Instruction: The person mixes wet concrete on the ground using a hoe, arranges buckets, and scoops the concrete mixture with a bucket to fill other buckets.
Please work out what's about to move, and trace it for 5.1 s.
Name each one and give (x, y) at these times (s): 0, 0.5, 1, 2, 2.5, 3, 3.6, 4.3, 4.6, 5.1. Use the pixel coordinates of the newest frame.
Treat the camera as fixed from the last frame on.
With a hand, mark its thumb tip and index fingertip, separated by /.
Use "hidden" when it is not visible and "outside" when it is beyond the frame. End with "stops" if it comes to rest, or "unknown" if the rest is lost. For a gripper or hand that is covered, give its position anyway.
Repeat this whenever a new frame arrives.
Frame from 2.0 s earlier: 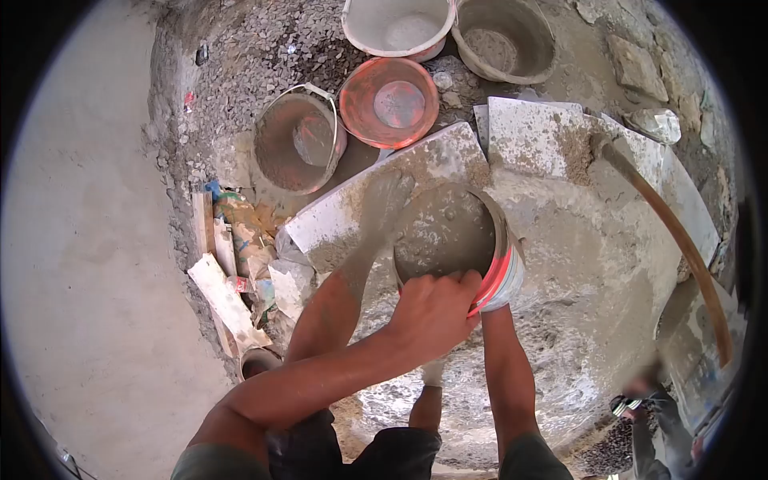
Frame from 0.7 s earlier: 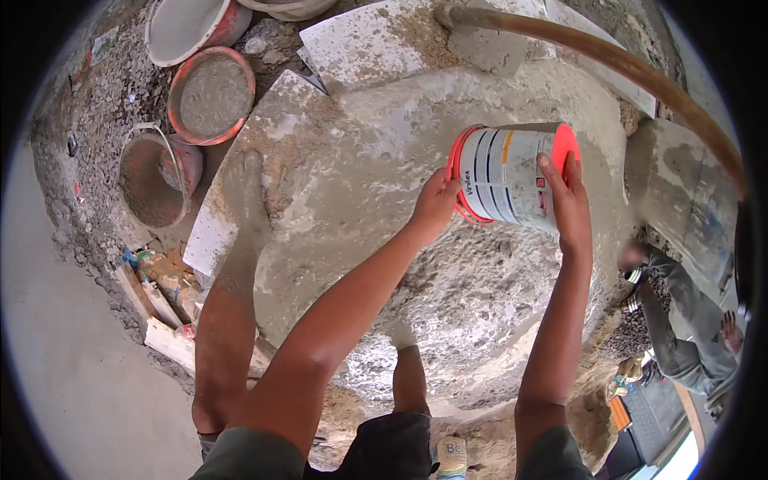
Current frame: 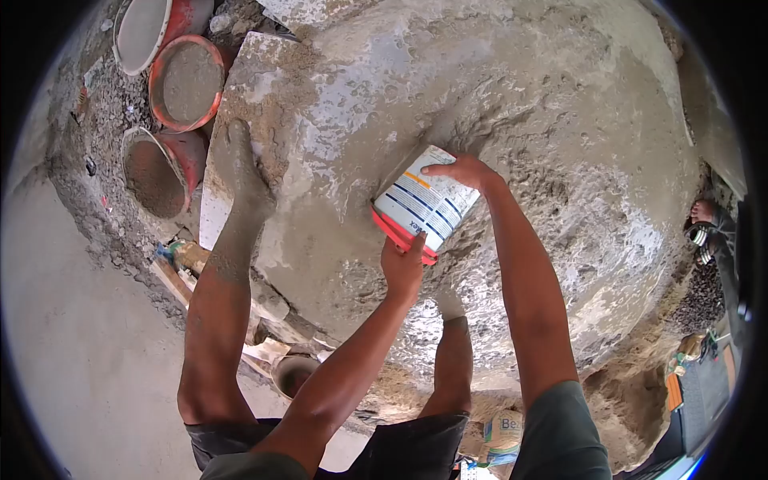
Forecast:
white paint pail with red rim and base: (426, 202) (375, 266) (143, 188) (316, 59) (430, 147) (417, 254) (440, 280) outside outside hidden
left hand: (422, 236)/(413, 226) (389, 342)/(369, 336) (106, 244)/(107, 245) (234, 82)/(261, 70) (395, 185)/(403, 178) (407, 293)/(411, 286) (450, 376)/(452, 375) unknown
right hand: (426, 174)/(434, 171) (445, 171)/(397, 188) (190, 96)/(174, 127) outside (419, 115)/(427, 90) (378, 225)/(387, 230) (459, 172)/(430, 204) unknown

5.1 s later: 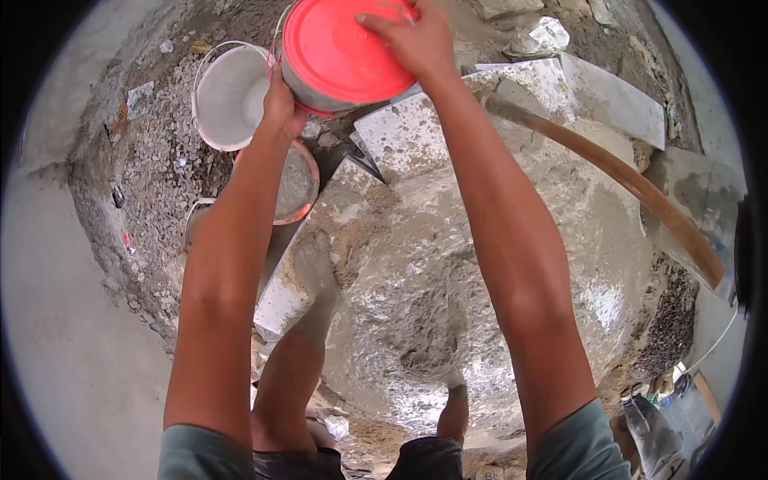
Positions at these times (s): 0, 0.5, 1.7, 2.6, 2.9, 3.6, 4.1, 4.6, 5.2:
white paint pail with red rim and base: (348, 50) (463, 248) (582, 411) outside outside (542, 474) (512, 479) outside (516, 476)
left hand: (280, 64)/(304, 57) (395, 221)/(410, 216) (554, 443)/(559, 444) unknown
right hand: (350, 27)/(390, 5) (507, 290)/(554, 249) (543, 431)/(554, 418) outside unknown

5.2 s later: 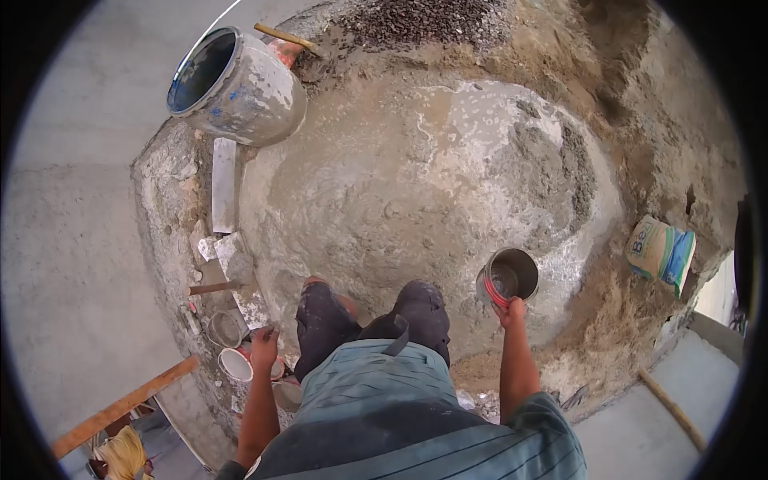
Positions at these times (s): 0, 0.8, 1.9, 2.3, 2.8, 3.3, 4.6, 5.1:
white paint pail with red rim and base: (508, 278) (489, 132) (421, 36) (420, 29) (432, 34) (453, 91) hidden (486, 328)
cement-crusted pink bucket with yellow handle: (286, 52) (286, 52) (286, 52) (278, 50) (298, 30) outside (257, 370) (277, 370)
left hand: (276, 331)/(273, 328) (259, 227)/(261, 229) (252, 23)/(254, 27) (265, 26)/(261, 37) (293, 13)/(291, 13) outside (261, 393)/(252, 389) (279, 380)/(274, 375)
right hand: (510, 299)/(509, 294) (500, 147)/(499, 147) (426, 32)/(428, 39) (425, 22)/(426, 29) (437, 28)/(438, 36) (461, 96)/(458, 100) (501, 269)/(501, 268) (466, 296)/(474, 297)

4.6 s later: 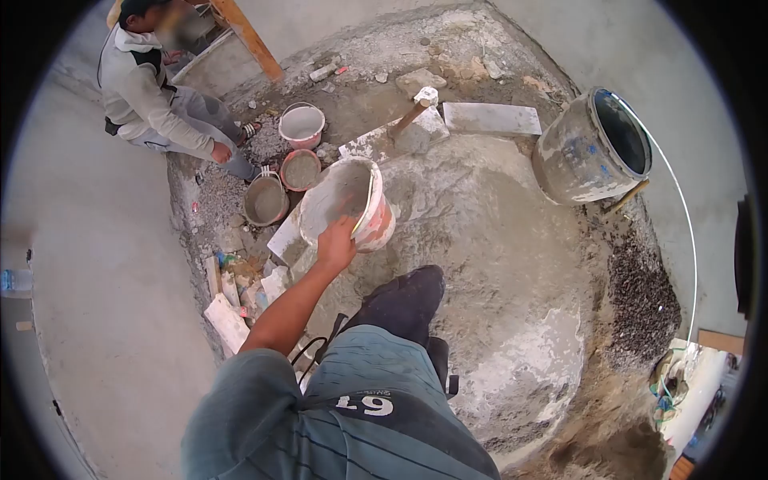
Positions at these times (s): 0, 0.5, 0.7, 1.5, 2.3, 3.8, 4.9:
white paint pail with red rim and base: hidden (466, 438) (496, 408) (430, 301) (558, 340) (518, 310) (515, 315)
cement-crusted pink bucket with yellow handle: (348, 206) (313, 200) (315, 195) (318, 209) stops
left hand: (350, 239)/(354, 227) (314, 213)/(318, 206) (319, 213)/(321, 206) (407, 282)/(416, 268) (551, 335)/(550, 335) (509, 306)/(511, 308) (492, 311)/(494, 317)
right hand: (496, 427)/(491, 424) (486, 417)/(480, 419) (499, 415)/(496, 419) (432, 314)/(432, 318) (567, 346)/(564, 352) (530, 302)/(525, 307) (532, 309)/(543, 310)

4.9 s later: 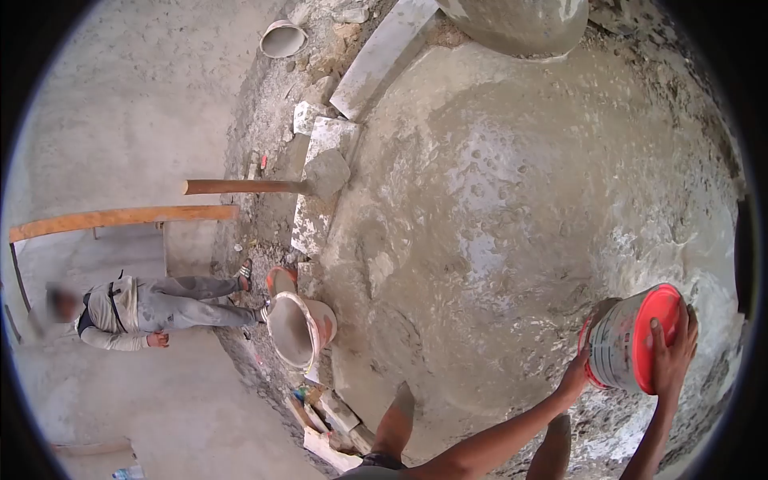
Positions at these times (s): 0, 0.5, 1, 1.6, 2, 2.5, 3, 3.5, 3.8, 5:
white paint pail with red rim and base: (632, 341) (597, 336) (553, 371) (359, 390) (282, 345) (274, 343) (253, 351) (429, 359) (484, 350) (491, 346)
left hand: (587, 347)/(601, 347) (574, 345)/(581, 343) (542, 391)/(539, 388) (330, 421)/(327, 418) (260, 350)/(262, 353) (262, 347)/(272, 350) (259, 365)/(268, 359) (449, 373)/(442, 373) (460, 403)/(453, 393) (269, 345)/(266, 344)
right hand: (659, 322)/(684, 300) (606, 313)/(614, 306) (572, 348)/(565, 358) (413, 346)/(392, 345) (308, 322)/(302, 323) (261, 330)/(283, 317) (234, 344)/(236, 319) (437, 357)/(475, 340) (522, 347)/(526, 338) (498, 368)/(506, 357)

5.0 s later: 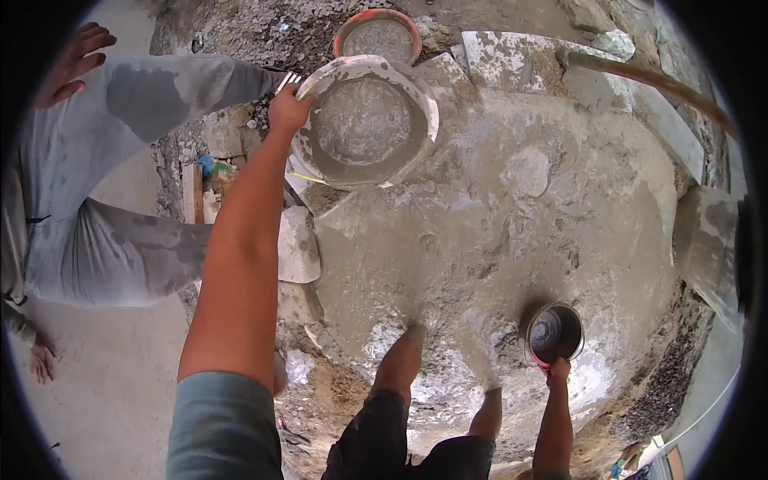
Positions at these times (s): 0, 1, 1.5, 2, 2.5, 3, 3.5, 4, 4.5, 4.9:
white paint pail with red rim and base: (554, 335) (560, 344) (589, 396) (620, 360) (584, 384) (621, 365) (580, 371) (601, 411) (593, 358) (566, 355)
cement-crusted pink bucket with yellow handle: (364, 122) (385, 133) stops
left hand: (317, 96)/(300, 88) (551, 355)/(551, 336) (594, 398)/(593, 395) (613, 353)/(611, 351) (578, 366)/(575, 364) (615, 350)/(613, 352) (572, 355)/(571, 352) (596, 384)/(595, 387) (586, 350)/(583, 349) (561, 356)/(556, 355)
right hand: (557, 357)/(556, 350) (563, 368)/(554, 361) (587, 406)/(577, 401) (630, 361)/(630, 361) (586, 396)/(594, 393) (633, 367)/(635, 368) (588, 378)/(591, 375) (607, 425)/(609, 423) (614, 349)/(608, 343) (584, 339)/(571, 339)

